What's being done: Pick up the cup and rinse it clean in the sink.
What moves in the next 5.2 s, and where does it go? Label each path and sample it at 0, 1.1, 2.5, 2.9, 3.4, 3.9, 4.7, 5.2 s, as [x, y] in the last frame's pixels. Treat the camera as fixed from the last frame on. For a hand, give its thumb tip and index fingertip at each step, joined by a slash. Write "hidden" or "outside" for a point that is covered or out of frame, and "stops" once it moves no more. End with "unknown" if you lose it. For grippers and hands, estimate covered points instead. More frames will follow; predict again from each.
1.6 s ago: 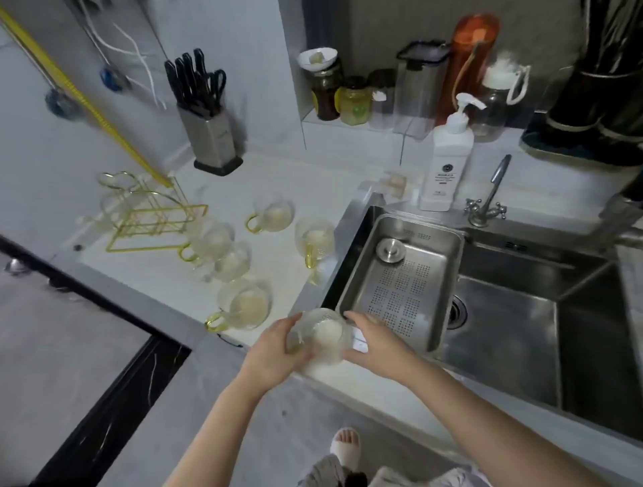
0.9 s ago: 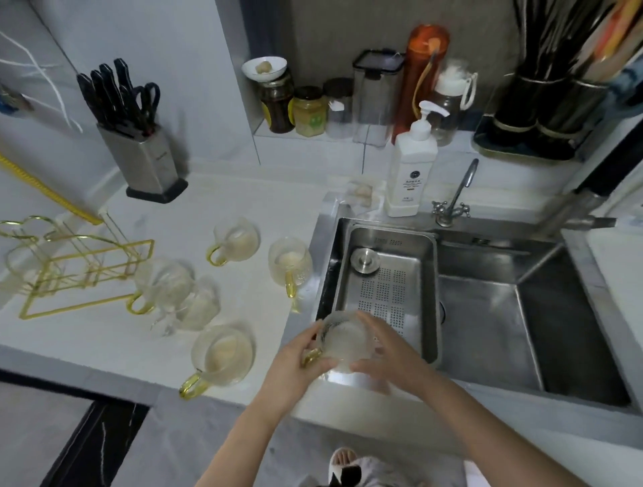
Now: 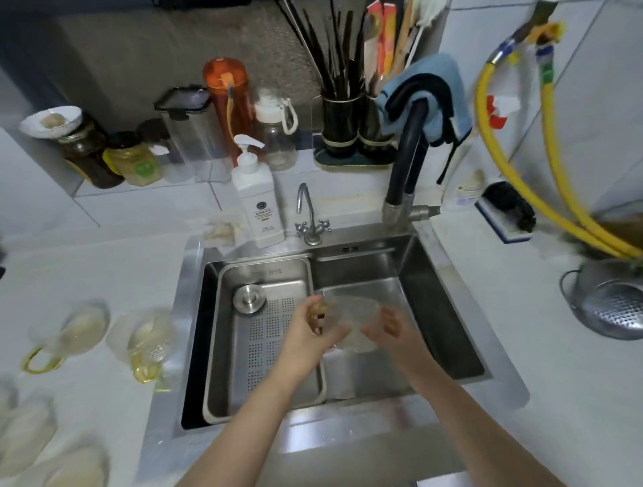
textured glass cup with yellow handle: [353, 323] [379, 312] [391, 255] [389, 249] [388, 250] [372, 262] [376, 272] [388, 272]
left hand: [346, 330]/[324, 300] [378, 284]/[342, 266] [368, 266]/[366, 270] [367, 260]/[364, 263] [367, 261]/[365, 263] [351, 270]/[349, 275] [350, 276]/[348, 282] [361, 276]/[361, 279]
right hand: [359, 332]/[365, 315] [393, 284]/[386, 288] [433, 214]/[434, 212] [440, 211]/[432, 216] [443, 213]/[434, 215] [390, 265]/[383, 239] [375, 288]/[381, 252] [386, 283]/[391, 255]

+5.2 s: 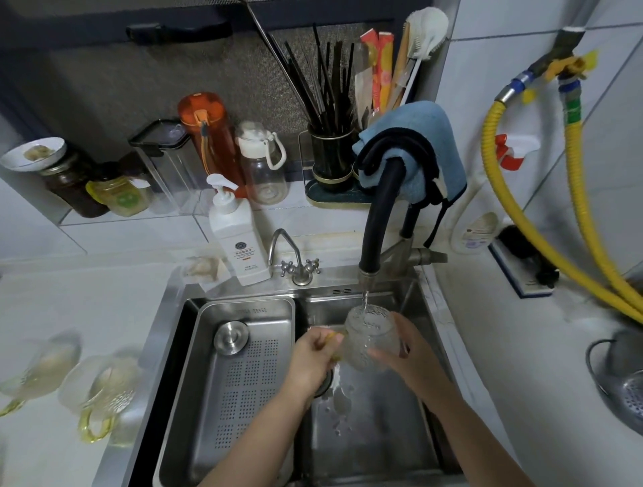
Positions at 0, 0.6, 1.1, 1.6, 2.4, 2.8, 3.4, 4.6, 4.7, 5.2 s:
textured glass cup with yellow handle: [370, 337] [344, 354] [327, 357] [354, 336] [373, 330] [364, 329] [337, 314] [359, 311] [359, 311] [356, 318]
left hand: [339, 339]/[338, 342] [342, 350]/[322, 335] [326, 324]/[303, 312] [343, 325]/[329, 309] [348, 325]/[349, 318] [341, 315]/[340, 315] [348, 304]/[316, 281] [361, 298]/[353, 290] [365, 298]/[348, 287] [352, 291]/[340, 279]
right hand: [365, 351]/[374, 317] [347, 343]/[350, 341] [342, 333]/[338, 343] [360, 331]/[358, 327] [365, 354]/[374, 309] [364, 346]/[370, 305] [350, 310]/[348, 329] [365, 305]/[353, 307] [365, 299]/[352, 301] [356, 299]/[339, 303]

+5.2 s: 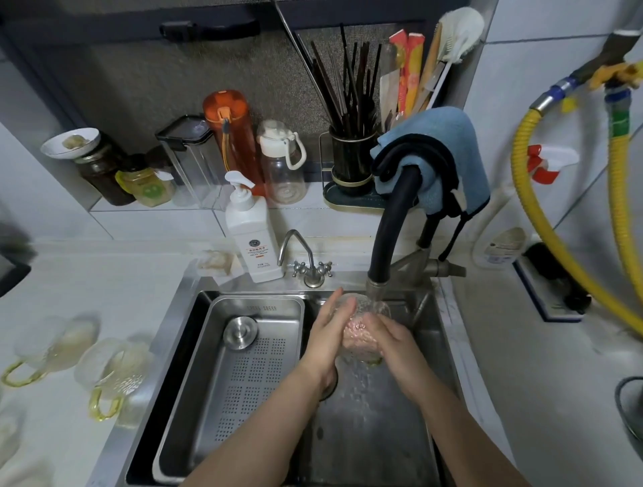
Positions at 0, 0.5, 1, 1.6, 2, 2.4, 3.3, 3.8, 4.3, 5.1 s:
left hand: [360, 300]/[349, 286] [356, 291]/[362, 296] [370, 307]/[351, 284] [361, 301]/[366, 301] [350, 300]/[352, 303] [337, 298]/[354, 304] [351, 301]/[359, 307] [343, 295]/[352, 313] [338, 298]/[350, 313] [368, 316]/[344, 311]
right hand: [362, 308]/[346, 310] [347, 316]/[338, 322] [363, 314]/[353, 309] [354, 325]/[346, 321] [364, 320]/[352, 324] [364, 313]/[346, 308] [348, 312]/[339, 299] [340, 333]/[331, 329] [337, 342]/[339, 350] [354, 340]/[370, 303]

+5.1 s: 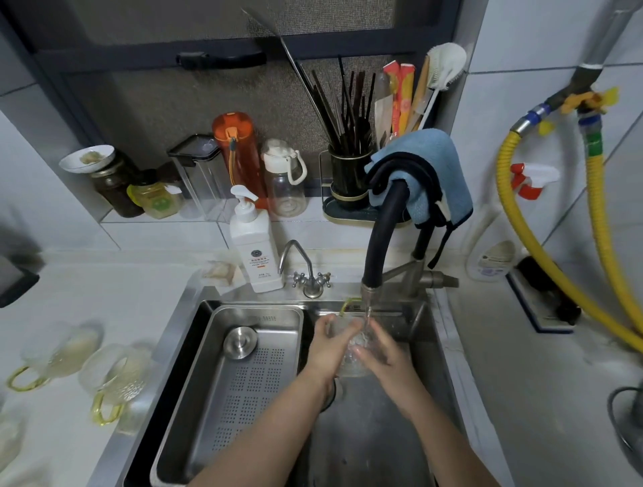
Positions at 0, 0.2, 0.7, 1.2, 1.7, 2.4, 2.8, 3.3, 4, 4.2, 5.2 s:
textured glass cup with yellow handle: [353, 344] [362, 346] [366, 334] [365, 367] [360, 341] [376, 336] [368, 348] [359, 365] [341, 423] [338, 419] [332, 427]
left hand: [363, 322]/[342, 318] [380, 327]/[355, 312] [385, 315]/[360, 292] [368, 352]/[353, 337] [345, 325]/[337, 333] [346, 330]/[345, 339] [342, 344]/[338, 354] [323, 355]/[326, 367] [316, 421]/[310, 394] [315, 419]/[313, 389] [325, 431]/[315, 383]
right hand: [350, 345]/[366, 310] [369, 350]/[381, 320] [379, 329]/[378, 313] [360, 366]/[365, 340] [353, 367]/[370, 299] [435, 293]/[453, 282] [436, 292]/[443, 285] [363, 405]/[372, 348] [326, 458]/[360, 395] [325, 468]/[354, 406] [313, 466]/[354, 398]

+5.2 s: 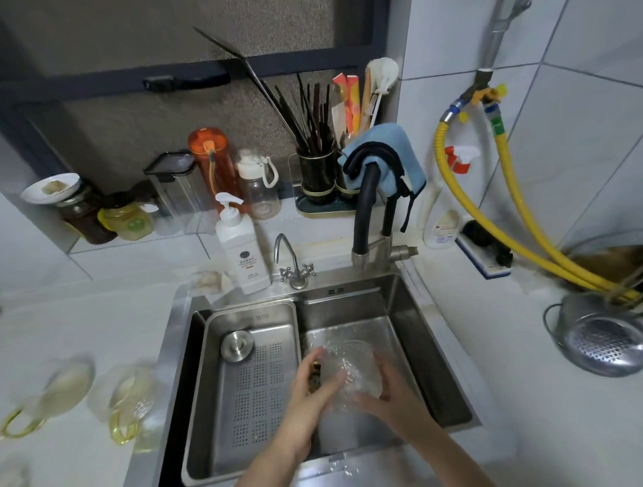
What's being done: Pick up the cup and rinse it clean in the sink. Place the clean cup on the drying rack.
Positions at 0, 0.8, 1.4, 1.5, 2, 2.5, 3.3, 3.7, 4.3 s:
textured glass cup with yellow handle: [351, 373] [358, 354] [318, 362] [287, 369] outside outside outside outside outside
left hand: [348, 374]/[328, 345] [333, 347]/[347, 347] [303, 365]/[296, 360] [268, 376]/[263, 368] outside outside outside outside outside
right hand: [344, 401]/[361, 351] [361, 362]/[372, 333] [316, 360]/[322, 335] [282, 372]/[291, 349] outside outside outside outside outside

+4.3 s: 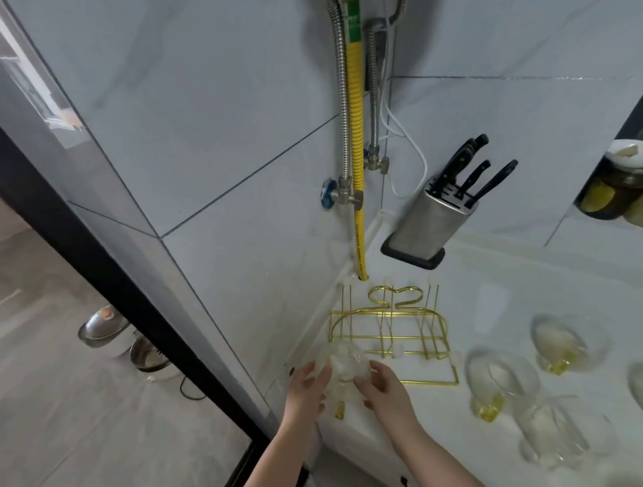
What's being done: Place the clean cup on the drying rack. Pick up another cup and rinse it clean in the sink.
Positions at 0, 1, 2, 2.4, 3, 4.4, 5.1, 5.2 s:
textured glass cup with yellow handle: [344, 370] [344, 354] [344, 354] [344, 354] hidden hidden hidden hidden
left hand: [329, 366]/[316, 362] [545, 477]/[547, 463] outside outside outside outside outside outside
right hand: [353, 378]/[364, 361] outside/[636, 470] outside outside outside outside outside outside

